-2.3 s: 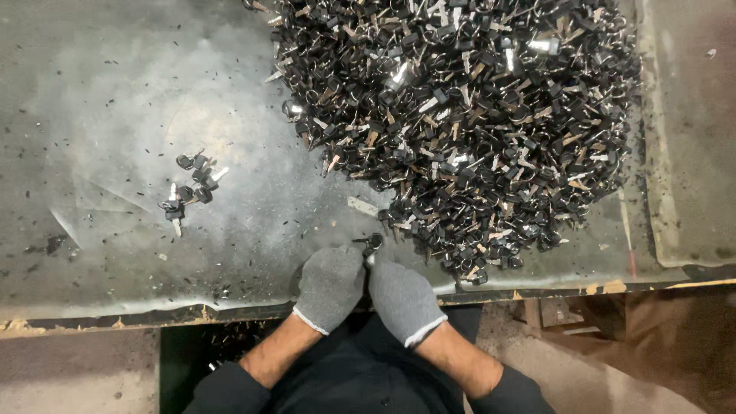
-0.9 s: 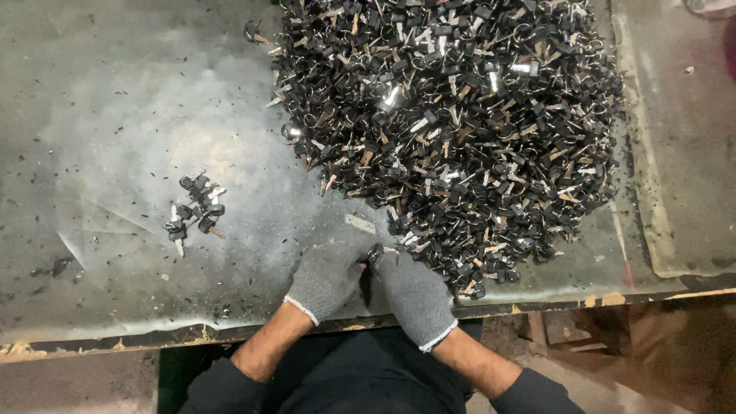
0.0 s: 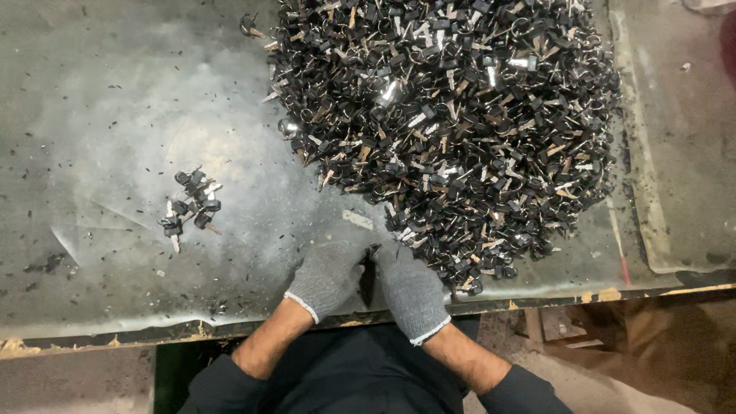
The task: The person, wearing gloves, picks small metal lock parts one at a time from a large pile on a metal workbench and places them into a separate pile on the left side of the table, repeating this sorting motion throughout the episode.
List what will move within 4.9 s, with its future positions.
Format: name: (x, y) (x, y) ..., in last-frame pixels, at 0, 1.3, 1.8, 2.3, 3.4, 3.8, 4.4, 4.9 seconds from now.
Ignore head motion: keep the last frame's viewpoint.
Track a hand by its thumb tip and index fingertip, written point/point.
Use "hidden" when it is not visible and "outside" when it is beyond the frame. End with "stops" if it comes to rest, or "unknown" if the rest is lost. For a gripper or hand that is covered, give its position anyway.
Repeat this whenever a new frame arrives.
black-headed key set: (370, 253) (372, 241) (370, 240) (371, 257) (363, 271) (366, 258) (366, 252) (368, 252)
left hand: (362, 267)/(371, 240) (355, 260)/(368, 236) (358, 262)/(364, 236) (356, 267)/(356, 247) (358, 280)/(360, 252) (356, 271)/(349, 253) (358, 266)/(361, 250) (356, 267)/(361, 250)
right hand: (395, 267)/(396, 255) (376, 269)/(382, 246) (384, 270)/(385, 263) (379, 275)/(386, 266) (374, 294)/(385, 273) (381, 298)/(385, 270) (366, 275)/(378, 266) (375, 272)/(383, 260)

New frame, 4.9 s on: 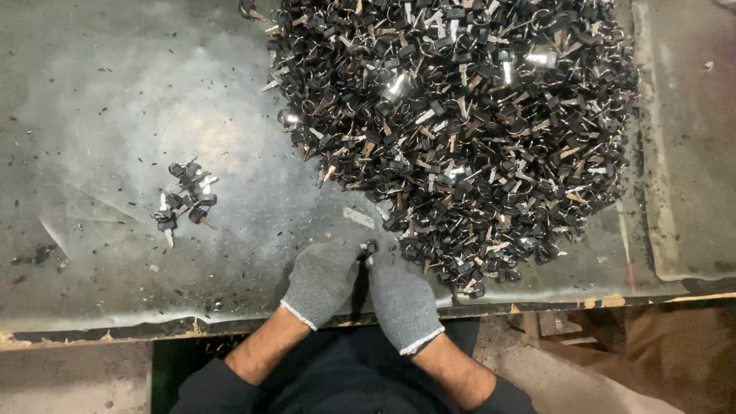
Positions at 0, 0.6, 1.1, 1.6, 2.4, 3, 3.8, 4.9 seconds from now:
black-headed key set: (368, 247) (367, 247) (364, 249) (361, 250) (312, 225) (238, 213) stops
left hand: (355, 263)/(361, 246) (354, 264)/(366, 243) (347, 265)/(361, 241) (349, 266)/(345, 262) (339, 245)/(332, 247) (364, 253)/(363, 238) (357, 252)/(355, 245) (356, 256)/(372, 233)
right hand: (375, 269)/(383, 256) (381, 275)/(390, 269) (382, 276)/(382, 263) (381, 285)/(387, 254) (372, 275)/(381, 249) (378, 270)/(393, 261) (387, 264)/(388, 251) (380, 254)/(384, 246)

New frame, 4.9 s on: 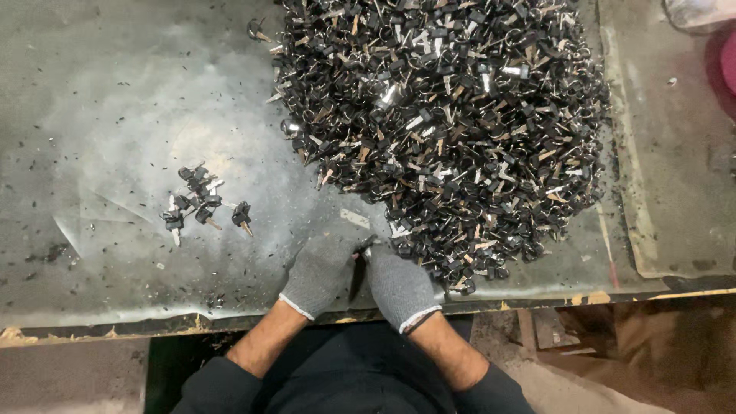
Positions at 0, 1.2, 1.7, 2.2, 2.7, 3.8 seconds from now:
black-headed key set: (367, 245) (364, 250) (370, 244) (367, 242) (367, 242) (230, 210)
left hand: (353, 259)/(368, 236) (349, 271)/(348, 261) (358, 258)/(364, 239) (347, 259)/(361, 235) (345, 262)/(350, 245) (378, 234)/(398, 213)
right hand: (376, 258)/(380, 251) (364, 282)/(372, 268) (385, 278)/(400, 277) (371, 271)/(380, 264) (372, 261)/(384, 256) (365, 288)/(382, 237)

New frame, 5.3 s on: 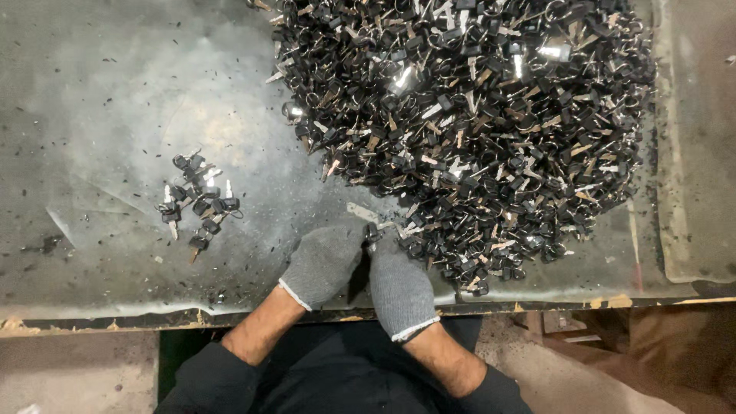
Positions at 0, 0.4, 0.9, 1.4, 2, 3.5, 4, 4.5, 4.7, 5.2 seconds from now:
black-headed key set: (371, 233) (369, 229) (372, 232) (373, 236) (369, 241) (365, 248) (360, 235) (366, 239) (375, 241) (369, 234)
right hand: (381, 266)/(390, 239) (386, 257)/(390, 239) (384, 260)/(384, 252) (386, 258)/(395, 249) (392, 259)/(393, 239) (374, 271)/(380, 257) (391, 266)/(406, 256) (379, 265)/(388, 254) (380, 260)/(382, 251) (368, 266)/(375, 254)

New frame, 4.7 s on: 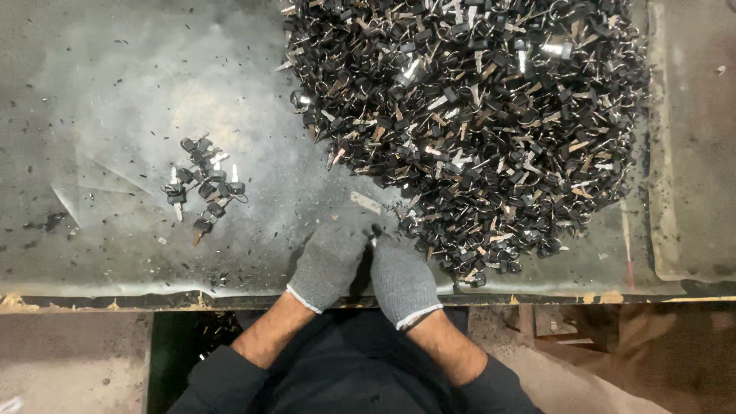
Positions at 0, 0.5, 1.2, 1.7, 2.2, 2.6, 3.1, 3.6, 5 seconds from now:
black-headed key set: (376, 232) (370, 225) (379, 235) (189, 232) stops
left hand: (359, 248)/(370, 234) (353, 250)/(361, 232) (358, 249)/(368, 227) (399, 222)/(408, 198) (361, 246)/(356, 225) (358, 249)/(363, 228) (356, 247)/(358, 228) (356, 250)/(365, 230) (367, 245)/(368, 227)
right hand: (379, 253)/(382, 244) (367, 258)/(374, 248) (380, 258)/(392, 253) (384, 269)/(395, 261) (378, 270)/(385, 252) (378, 254)/(388, 243) (381, 258)/(386, 218) (386, 258)/(388, 245) (391, 257)/(401, 260)

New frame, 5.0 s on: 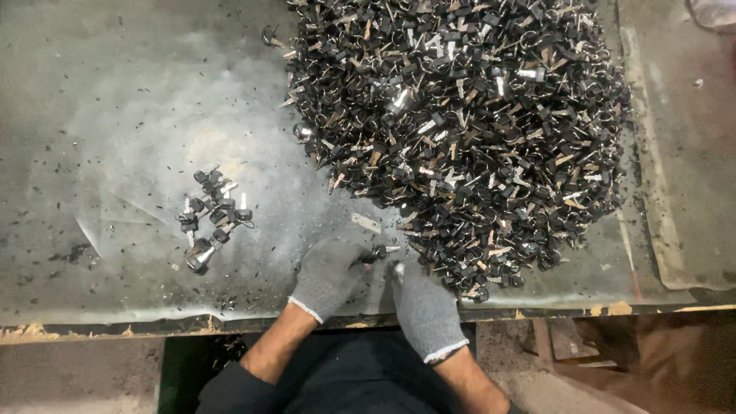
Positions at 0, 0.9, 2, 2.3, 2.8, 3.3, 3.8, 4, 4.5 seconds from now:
black-headed key set: (376, 253) (379, 245) (371, 244) (371, 247) (372, 261) (242, 222) stops
clump of black-headed keys: (450, 255) (450, 255) (450, 255) (450, 255) (450, 255) (450, 255) (410, 237) (394, 230) (365, 228)
left hand: (371, 266)/(371, 249) (361, 264)/(364, 242) (358, 272)/(371, 253) (356, 275)/(359, 254) (357, 277)/(356, 272) (382, 243)/(388, 227) (349, 251)/(352, 234) (345, 269)/(353, 251) (336, 277)/(337, 256)
right hand: (395, 278)/(406, 281) (391, 273)/(392, 265) (378, 284)/(388, 248) (384, 280)/(392, 271) (375, 281)/(384, 277) (448, 302)/(456, 284) (427, 251)/(428, 235) (410, 261)/(411, 238) (378, 267)/(370, 243)

